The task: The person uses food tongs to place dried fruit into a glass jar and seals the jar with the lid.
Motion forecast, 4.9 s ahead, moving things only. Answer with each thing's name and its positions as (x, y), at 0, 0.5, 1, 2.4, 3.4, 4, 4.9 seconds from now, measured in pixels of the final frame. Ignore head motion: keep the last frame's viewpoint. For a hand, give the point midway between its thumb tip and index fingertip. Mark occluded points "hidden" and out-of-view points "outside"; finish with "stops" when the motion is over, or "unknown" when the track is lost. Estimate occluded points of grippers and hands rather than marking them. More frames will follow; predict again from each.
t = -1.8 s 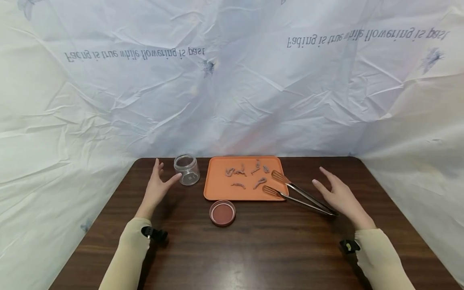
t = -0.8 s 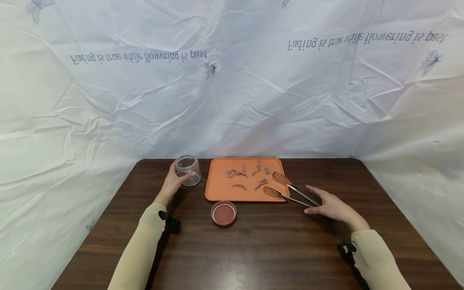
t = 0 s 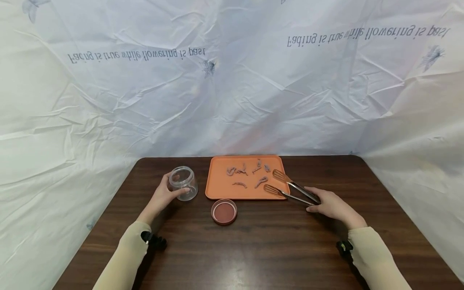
clear glass jar: (183, 184) (191, 196) (205, 202) (231, 210) stops
round reddish-brown jar lid: (224, 212) (224, 212) (232, 213) (259, 219) stops
metal food tongs: (299, 193) (298, 193) (298, 193) (284, 166) (268, 184) (267, 183) (278, 162)
dried fruit strip: (239, 184) (239, 184) (239, 184) (239, 184) (239, 184) (238, 183) (244, 155)
left hand: (181, 181) (188, 195) (203, 200) (231, 207) stops
right hand: (307, 200) (305, 199) (307, 202) (294, 173) (275, 189) (276, 188) (290, 168)

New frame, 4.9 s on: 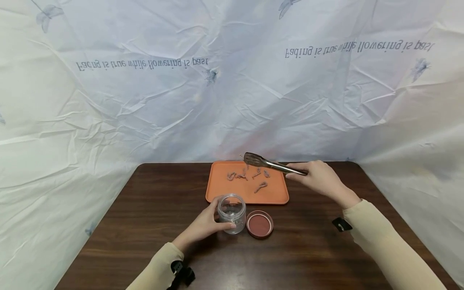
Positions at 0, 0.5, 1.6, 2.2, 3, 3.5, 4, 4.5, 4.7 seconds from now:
metal food tongs: (277, 166) (273, 181) (267, 201) (266, 200) (280, 162) (284, 156) (285, 161) (284, 170) (284, 171)
dried fruit strip: (244, 160) hidden (234, 205) hidden hidden hidden hidden hidden hidden
right hand: (289, 172) (285, 187) (280, 207) (280, 206) (293, 172) (296, 165) (295, 170) (295, 177) (295, 179)

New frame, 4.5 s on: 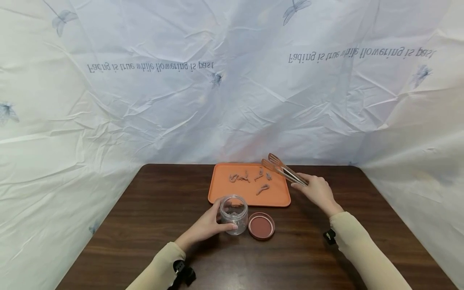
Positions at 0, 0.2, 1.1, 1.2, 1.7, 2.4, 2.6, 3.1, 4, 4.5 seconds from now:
metal food tongs: (286, 172) (287, 173) (286, 182) (286, 182) (286, 183) (286, 182) (287, 182) (286, 181) (283, 171) (288, 177)
curled dried fruit piece: (268, 176) (268, 176) (268, 176) (268, 176) hidden hidden hidden (270, 174) (253, 184) (253, 184)
right hand: (297, 179) (297, 181) (297, 189) (297, 189) (298, 191) (298, 190) (299, 190) (298, 190) (295, 181) (298, 186)

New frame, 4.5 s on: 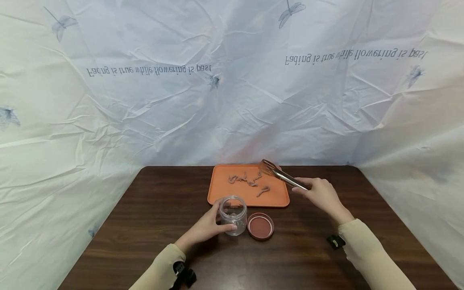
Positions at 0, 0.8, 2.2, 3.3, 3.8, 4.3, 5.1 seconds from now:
metal food tongs: (286, 177) (294, 192) (289, 185) (275, 185) (272, 197) (266, 204) (268, 206)
looped dried fruit strip: (263, 190) (263, 190) (262, 185) (238, 186) (235, 196) (232, 207) (235, 210)
right hand: (296, 185) (302, 200) (301, 193) (291, 195) (284, 205) (280, 211) (281, 214)

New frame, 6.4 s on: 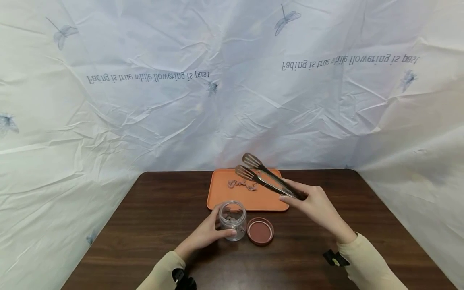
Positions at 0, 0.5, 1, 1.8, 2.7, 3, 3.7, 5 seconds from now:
metal food tongs: (271, 180) (276, 174) (274, 180) (274, 191) (276, 195) (275, 194) (275, 193) (280, 175)
curled dried fruit piece: (252, 188) (252, 188) (252, 188) (252, 188) (252, 188) (252, 188) (254, 188) (254, 164)
right hand: (284, 190) (288, 183) (286, 189) (286, 199) (287, 202) (287, 202) (286, 202) (292, 184)

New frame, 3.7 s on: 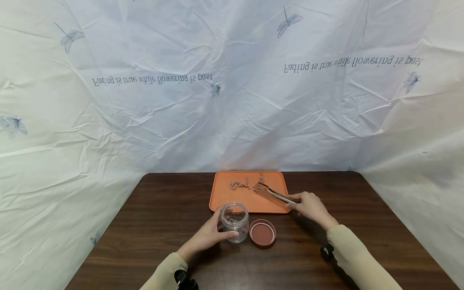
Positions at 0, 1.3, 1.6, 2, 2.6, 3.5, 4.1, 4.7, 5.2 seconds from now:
metal food tongs: (277, 195) (283, 176) (281, 176) (279, 180) (279, 189) (301, 198) (309, 208) (313, 220) (313, 229)
curled dried fruit piece: (256, 189) (256, 165) (252, 164) (245, 166) (280, 228) stops
right hand: (289, 203) (295, 186) (293, 186) (292, 190) (293, 198) (313, 207) (322, 215) (325, 227) (327, 235)

